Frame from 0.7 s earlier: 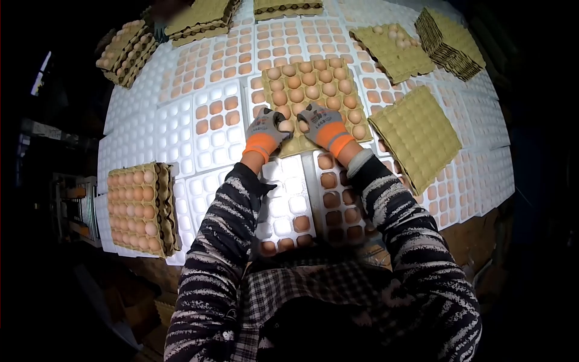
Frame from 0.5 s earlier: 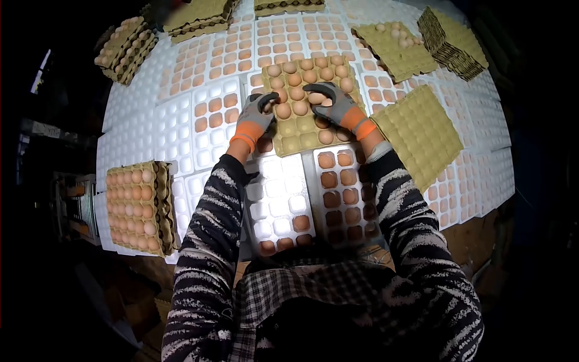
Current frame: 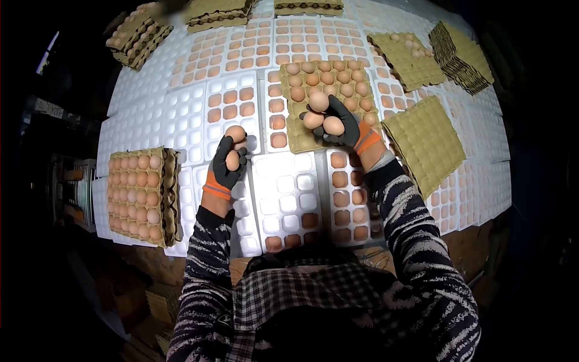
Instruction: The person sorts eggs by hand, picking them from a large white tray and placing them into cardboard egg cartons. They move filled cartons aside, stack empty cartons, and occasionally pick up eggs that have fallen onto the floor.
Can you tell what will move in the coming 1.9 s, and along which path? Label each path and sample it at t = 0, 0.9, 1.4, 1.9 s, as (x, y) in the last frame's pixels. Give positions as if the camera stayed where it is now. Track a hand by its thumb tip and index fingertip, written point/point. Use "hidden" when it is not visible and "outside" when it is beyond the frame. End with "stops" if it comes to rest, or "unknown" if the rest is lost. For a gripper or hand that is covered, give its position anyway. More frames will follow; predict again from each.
pair of brown eggs: (234, 147) (214, 130) (215, 123) (215, 123)
handful of three brown eggs: (321, 116) (233, 132) (232, 118) (232, 118)
left hand: (228, 137)/(239, 134) (214, 132)/(213, 117) (282, 100)/(278, 84) (296, 87)/(291, 74)
right hand: (318, 123)/(313, 97) (229, 128)/(227, 120) (312, 94)/(312, 91) (307, 79)/(309, 77)

